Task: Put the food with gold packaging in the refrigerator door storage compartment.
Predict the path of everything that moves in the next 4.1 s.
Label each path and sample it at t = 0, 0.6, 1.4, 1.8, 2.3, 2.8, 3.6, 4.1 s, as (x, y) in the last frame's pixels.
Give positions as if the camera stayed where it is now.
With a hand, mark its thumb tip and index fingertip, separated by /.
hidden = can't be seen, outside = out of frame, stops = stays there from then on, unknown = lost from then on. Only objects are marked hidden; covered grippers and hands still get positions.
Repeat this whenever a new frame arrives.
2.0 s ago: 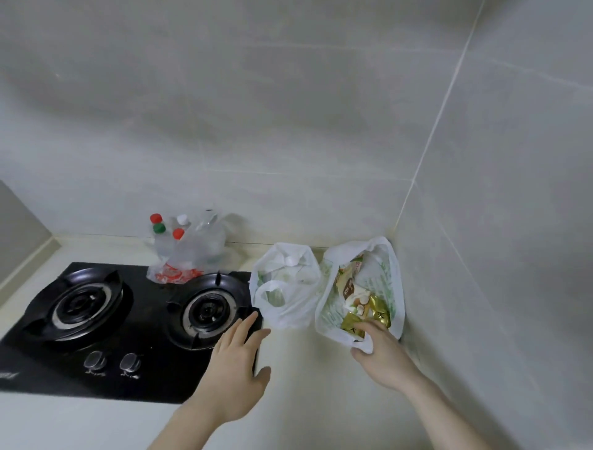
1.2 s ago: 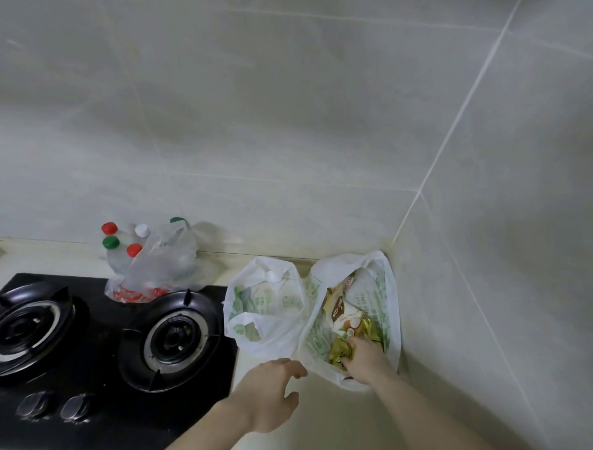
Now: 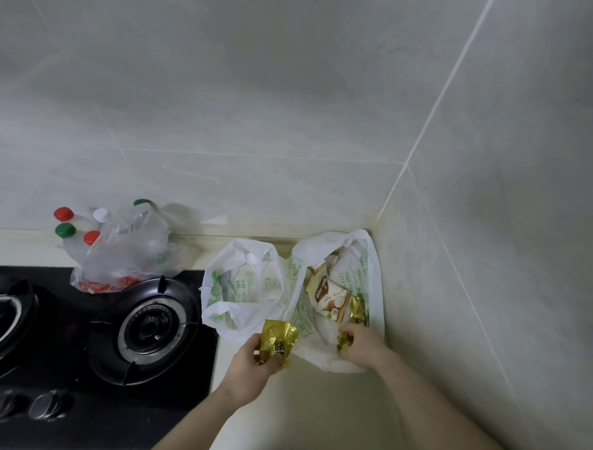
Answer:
gold foil packet: (277, 341) (273, 340) (267, 340) (259, 347) (224, 396) outside hidden hidden
crumpled gold foil packets: (353, 321) (340, 316) (335, 332) (341, 304) (316, 386) outside hidden hidden
left hand: (279, 358)/(276, 348) (277, 357)/(273, 346) (270, 357)/(266, 347) (263, 364)/(258, 352) (222, 412)/(222, 405) outside unknown
right hand: (340, 352)/(337, 327) (365, 320)/(362, 310) (327, 346)/(335, 324) (326, 319)/(335, 310) (287, 422)/(295, 409) outside unknown

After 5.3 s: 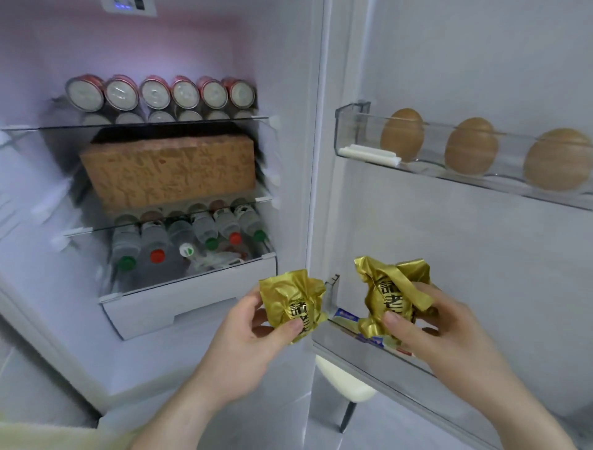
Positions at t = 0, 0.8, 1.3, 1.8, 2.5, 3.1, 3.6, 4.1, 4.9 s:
gold foil packet: (294, 302) (476, 356) (406, 362) (372, 333) (353, 319) (357, 307) (358, 308) (352, 315) (352, 315)
crumpled gold foil packets: (392, 296) (581, 368) (484, 365) (465, 361) (394, 336) (401, 363) (405, 365) stops
left hand: (299, 324)/(297, 294) (486, 376)/(478, 369) (419, 341)/(398, 345) (370, 308)/(367, 318) (351, 322)/(375, 300) (356, 333)/(371, 341) (352, 335)/(371, 338) (325, 362)/(341, 327) outside
right hand: (389, 320)/(383, 292) (582, 393)/(575, 367) (494, 392)/(490, 356) (479, 393)/(474, 364) (399, 358)/(402, 341) (452, 366)/(427, 367) (441, 361)/(434, 353) (443, 361)/(429, 335) outside

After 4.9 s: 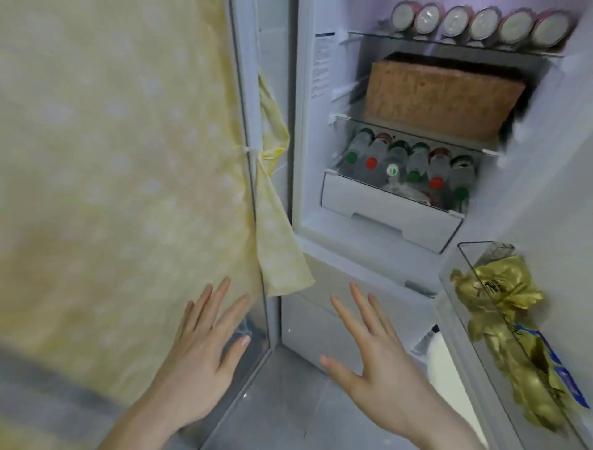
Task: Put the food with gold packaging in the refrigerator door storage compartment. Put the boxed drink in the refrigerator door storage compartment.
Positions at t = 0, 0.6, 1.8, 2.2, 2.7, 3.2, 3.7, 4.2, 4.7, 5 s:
left hand: (244, 333)/(248, 288) outside unknown
right hand: (321, 354)/(332, 291) outside unknown

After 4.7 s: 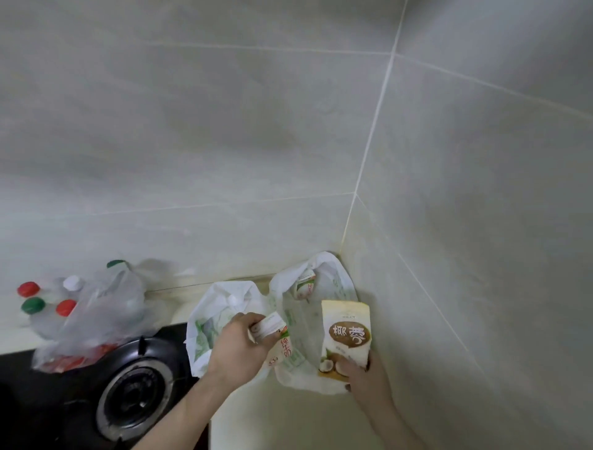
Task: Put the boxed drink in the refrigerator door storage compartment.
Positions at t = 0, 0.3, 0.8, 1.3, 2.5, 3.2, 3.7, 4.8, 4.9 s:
yellow and white coconut pouch: (346, 339) (331, 375) (357, 432) outside hidden hidden hidden hidden hidden
small milk carton: (273, 338) (244, 396) outside outside hidden hidden hidden hidden hidden
left hand: (280, 331)/(270, 323) (252, 397)/(247, 382) outside/(265, 444) outside unknown
right hand: (336, 359)/(344, 351) (337, 392)/(341, 388) (368, 449)/(368, 440) outside unknown

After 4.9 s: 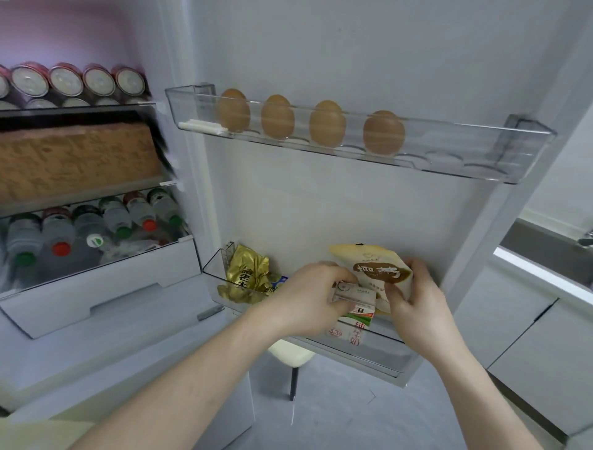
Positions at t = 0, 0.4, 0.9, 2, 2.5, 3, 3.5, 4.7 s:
yellow and white coconut pouch: (377, 274) (361, 273) (370, 281) hidden hidden hidden hidden hidden
left hand: (352, 298)/(358, 278) (335, 295)/(346, 282) (331, 301)/(341, 282) outside unknown
right hand: (391, 282)/(391, 273) (384, 273)/(376, 270) (391, 283)/(387, 258) outside outside unknown

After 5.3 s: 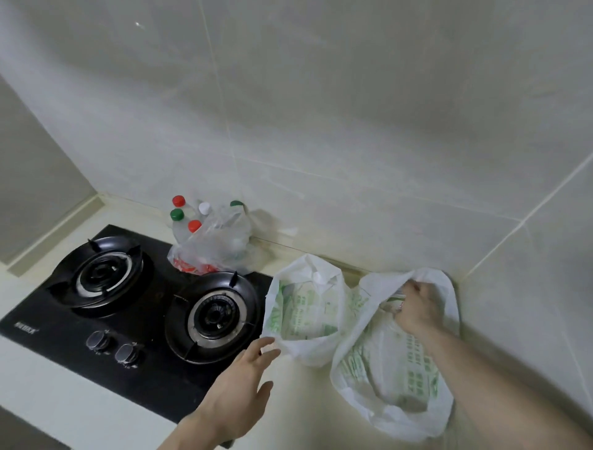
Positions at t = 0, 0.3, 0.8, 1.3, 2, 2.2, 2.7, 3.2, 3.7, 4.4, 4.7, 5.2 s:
small milk carton: (395, 301) (398, 299) (400, 324) (337, 342) (264, 323) (264, 331) (261, 412) outside hidden hidden hidden hidden
red-capped water bottle: (197, 238) (197, 238) (197, 238) (197, 238) (198, 237) (197, 237) (145, 206) outside outside hidden hidden hidden
left hand: (271, 378)/(280, 345) (261, 360)/(271, 329) (235, 367)/(245, 336) (158, 278)/(163, 255) (192, 226)/(188, 229) (192, 227)/(184, 229) (137, 175)/(132, 169) outside unknown
right hand: (400, 311)/(405, 284) (405, 303)/(407, 287) (406, 325)/(415, 321) (334, 342)/(344, 328) (251, 320)/(261, 304) (251, 329)/(261, 312) (243, 419)/(259, 401) outside unknown

